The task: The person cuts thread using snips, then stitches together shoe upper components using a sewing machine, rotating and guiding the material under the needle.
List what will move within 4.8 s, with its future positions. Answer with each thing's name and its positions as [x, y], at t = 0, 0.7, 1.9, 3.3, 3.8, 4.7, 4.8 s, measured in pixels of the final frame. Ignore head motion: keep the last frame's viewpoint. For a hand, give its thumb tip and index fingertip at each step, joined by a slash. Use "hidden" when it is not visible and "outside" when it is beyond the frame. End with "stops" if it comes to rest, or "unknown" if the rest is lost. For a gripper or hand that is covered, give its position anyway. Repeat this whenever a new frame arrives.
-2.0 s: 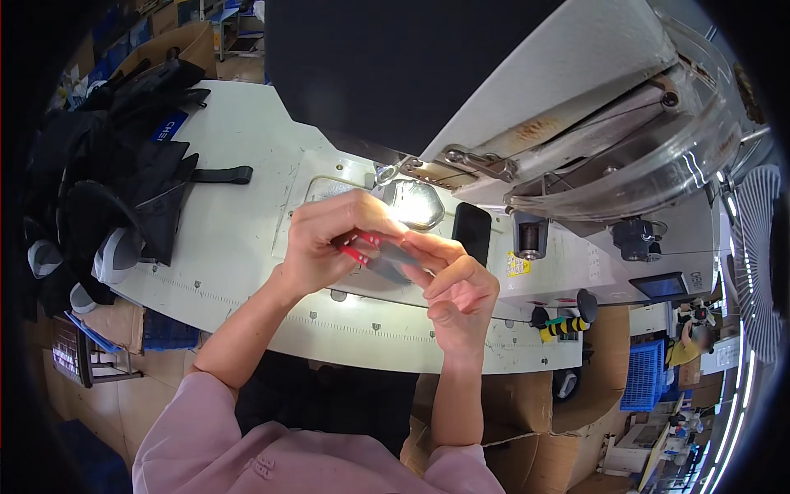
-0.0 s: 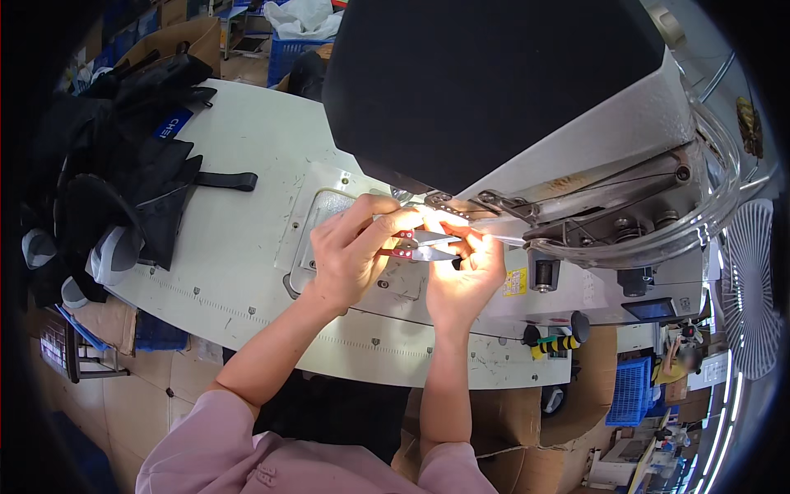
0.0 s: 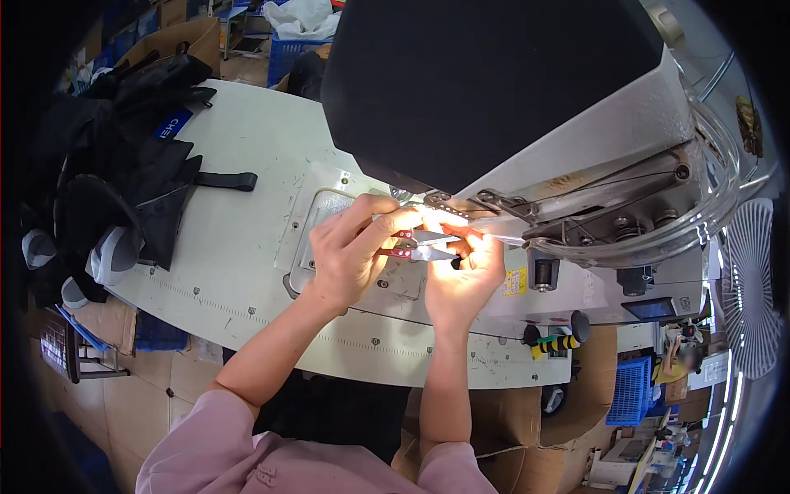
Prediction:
red-handled thread snips: [415, 245] hidden [293, 182] stops
black shoe upper with strap and white lining: [151, 222] [151, 222] [151, 222] [232, 277] [319, 324] [342, 307] [340, 308]
left hand: [398, 234]/[406, 215] [353, 242]/[351, 239] [249, 244]/[225, 201] [182, 194]/[186, 111] [361, 223]/[358, 222] [374, 207]/[379, 189] [376, 211]/[381, 188]
right hand: [430, 246]/[452, 231] [408, 278]/[434, 282] [392, 294]/[400, 287] [255, 294]/[259, 280] [367, 329]/[363, 320] [388, 292]/[403, 254] [381, 296]/[405, 248]

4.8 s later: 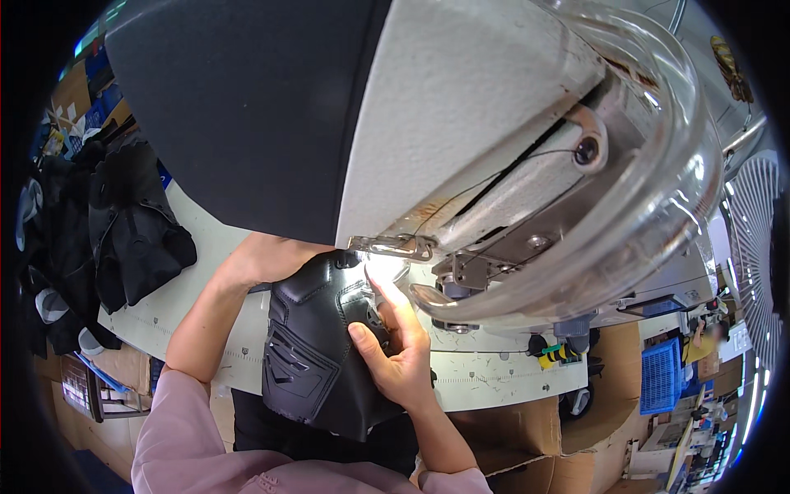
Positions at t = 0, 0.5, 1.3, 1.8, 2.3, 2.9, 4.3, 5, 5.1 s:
black shoe upper with strap and white lining: [327, 342] [323, 343] [324, 337] [332, 329] [340, 329] [344, 322] [317, 317] [299, 313] [297, 311]
left hand: [338, 248]/[342, 224] [335, 244]/[339, 221] [340, 224]/[340, 207] [257, 254]/[268, 246] [307, 458]/[315, 313] [328, 391]/[377, 347] [295, 330]/[280, 265] [262, 279]/[281, 236] [263, 273]/[281, 231]
right hand: [352, 331]/[373, 280] [349, 330]/[373, 278] [352, 320]/[382, 279] [370, 306]/[379, 291] [380, 301]/[387, 286] [394, 296]/[399, 281] [357, 311]/[357, 311] [344, 302]/[370, 283] [343, 299]/[369, 280]

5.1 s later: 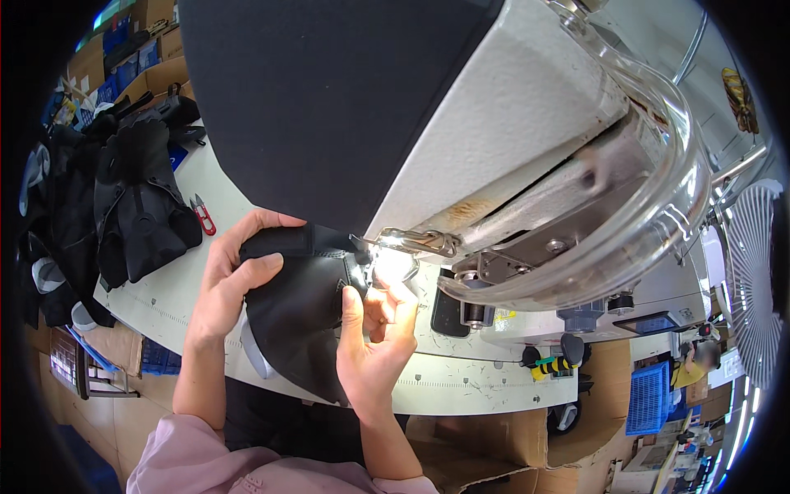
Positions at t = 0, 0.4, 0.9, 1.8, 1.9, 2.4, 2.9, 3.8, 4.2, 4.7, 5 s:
black shoe upper with strap and white lining: [302, 304] [307, 305] [342, 311] [335, 308] [331, 304] [314, 294] [307, 290] [295, 268] [294, 268] [327, 307] [322, 295]
left hand: [277, 262]/[296, 222] [283, 269]/[301, 227] [328, 346]/[317, 307] [322, 319]/[318, 279] [320, 303]/[324, 265] [296, 248]/[299, 217] [304, 245]/[295, 187] [297, 211]/[310, 192] [296, 209]/[310, 194] [313, 278]/[295, 226] [251, 284]/[244, 253]
right hand: [350, 295]/[377, 279] [358, 298]/[380, 278] [388, 297]/[390, 297] [385, 291]/[397, 262] [384, 286]/[398, 262] [360, 295]/[388, 270] [349, 302]/[366, 290] [330, 298]/[381, 270] [322, 300]/[377, 268] [372, 312]/[408, 289] [382, 310]/[388, 301]

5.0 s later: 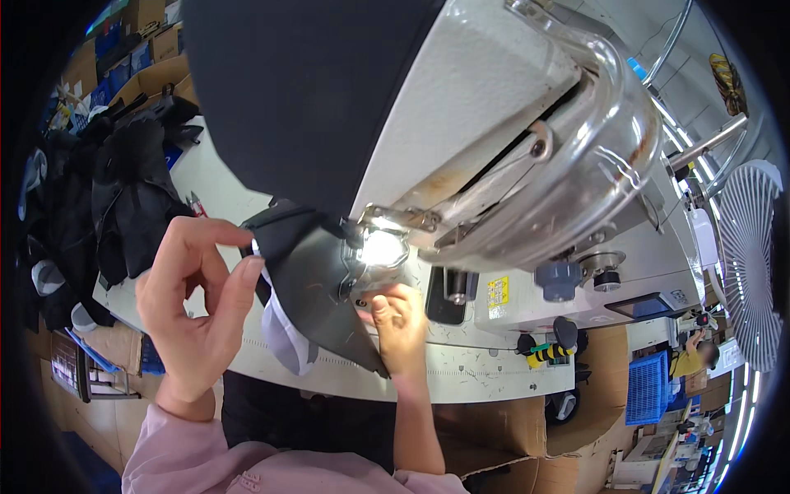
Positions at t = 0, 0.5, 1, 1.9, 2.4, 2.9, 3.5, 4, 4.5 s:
black shoe upper with strap and white lining: [314, 282] [323, 316] [332, 313] [314, 300] [333, 296] [323, 310] [332, 308] [324, 298] [325, 292]
left hand: [243, 269]/[236, 239] [361, 263]/[328, 218] [337, 252]/[314, 225] [330, 226]/[333, 212] [331, 227]/[315, 227] [369, 275]/[331, 234] [337, 249]/[326, 217] [335, 237]/[334, 230] [332, 213]/[336, 199]
right hand: [375, 297]/[381, 289] [341, 341]/[338, 333] [347, 339]/[344, 333] [325, 316]/[321, 320] [374, 293]/[319, 298] [357, 307]/[319, 322] [368, 299]/[328, 319] [362, 285]/[317, 289] [364, 275]/[318, 281]

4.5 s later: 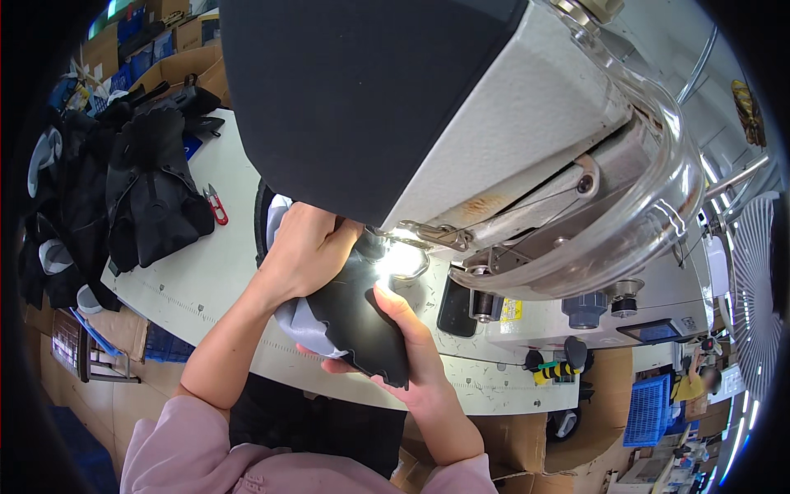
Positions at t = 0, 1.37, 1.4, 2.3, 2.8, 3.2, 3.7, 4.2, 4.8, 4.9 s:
black shoe upper with strap and white lining: [342, 298] [223, 264] [212, 268] [282, 326] [328, 296] [331, 285] [319, 277] [315, 302] [301, 290] [301, 290]
left hand: [354, 219]/[359, 206] [148, 238]/[163, 222] [114, 226]/[138, 210] [289, 257]/[268, 280] [328, 214]/[322, 201] [359, 185]/[358, 165] [230, 262]/[242, 257] [364, 277]/[315, 266] [383, 275]/[359, 232] [378, 274]/[353, 231]
right hand: [383, 284]/[335, 286] [268, 332]/[293, 271] [252, 339]/[274, 276] [324, 355]/[343, 347] [372, 301]/[374, 297] [379, 282]/[393, 279] [362, 280]/[366, 292] [346, 291]/[357, 297] [343, 287]/[357, 283] [346, 284]/[357, 282]

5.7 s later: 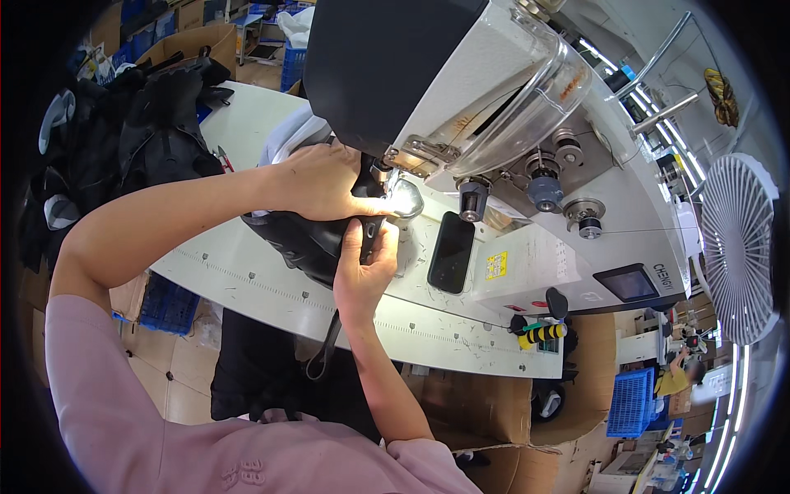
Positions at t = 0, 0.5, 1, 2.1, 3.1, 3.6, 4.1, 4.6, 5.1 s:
black shoe upper with strap and white lining: [309, 228] [316, 228] [319, 225] [320, 219] [325, 242] [328, 246] [333, 242] [335, 233] [334, 227]
left hand: [377, 208]/[366, 168] [370, 197]/[359, 163] [365, 187]/[364, 176] [365, 183]/[368, 175] [368, 219]/[310, 214] [353, 212]/[319, 217] [364, 195]/[334, 207] [361, 188]/[351, 191] [357, 181]/[353, 184]
right hand: [357, 221]/[362, 222] [361, 229]/[362, 233] [362, 225]/[363, 224] [367, 221]/[368, 222] [348, 255]/[374, 264] [356, 255]/[377, 262] [366, 246]/[381, 252] [368, 236]/[387, 247] [370, 228]/[391, 237]

